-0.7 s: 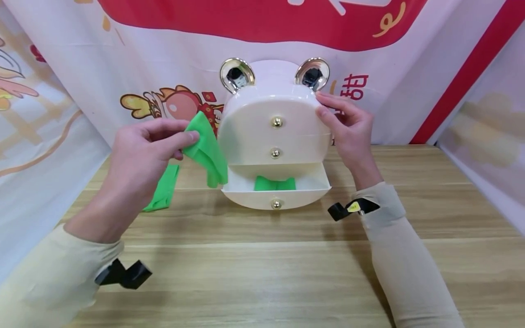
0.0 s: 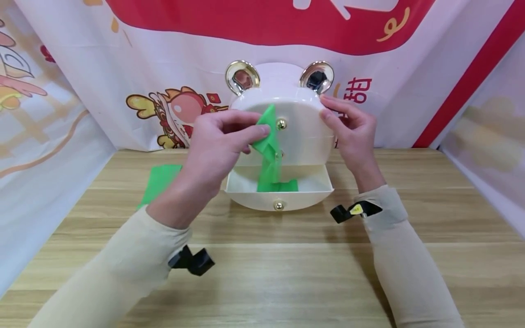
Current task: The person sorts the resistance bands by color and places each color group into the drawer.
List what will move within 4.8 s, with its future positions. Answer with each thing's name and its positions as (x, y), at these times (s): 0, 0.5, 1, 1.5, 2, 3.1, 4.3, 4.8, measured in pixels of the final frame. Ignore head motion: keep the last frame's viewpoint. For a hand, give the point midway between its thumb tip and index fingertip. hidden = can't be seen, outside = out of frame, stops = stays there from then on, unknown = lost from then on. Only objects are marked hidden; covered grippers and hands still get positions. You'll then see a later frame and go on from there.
green resistance band: (269, 146) (304, 160) (313, 170) (295, 175) (284, 179) (277, 183) stops
left hand: (263, 123) (303, 135) (311, 156) (290, 169) (276, 176) (176, 187) (151, 205) (153, 190)

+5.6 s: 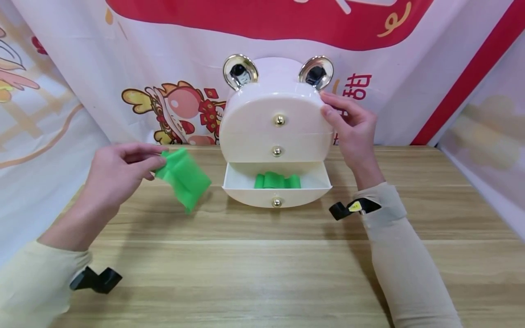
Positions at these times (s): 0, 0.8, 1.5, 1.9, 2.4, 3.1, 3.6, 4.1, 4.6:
green resistance band: (185, 179) (257, 152) (317, 149) (318, 164) (296, 175) (279, 176) stops
left hand: (164, 154) (241, 125) (313, 123) (303, 148) (276, 164) (257, 171) (242, 168) (255, 186) (272, 205)

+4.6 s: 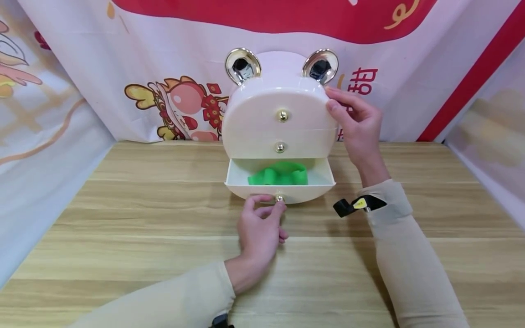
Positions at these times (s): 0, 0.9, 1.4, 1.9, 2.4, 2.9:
white drawer with gold knob: (280, 184) (280, 179) (279, 173) (279, 170) stops
left hand: (275, 201) (278, 193) (277, 183) (277, 178) (277, 175) (277, 172)

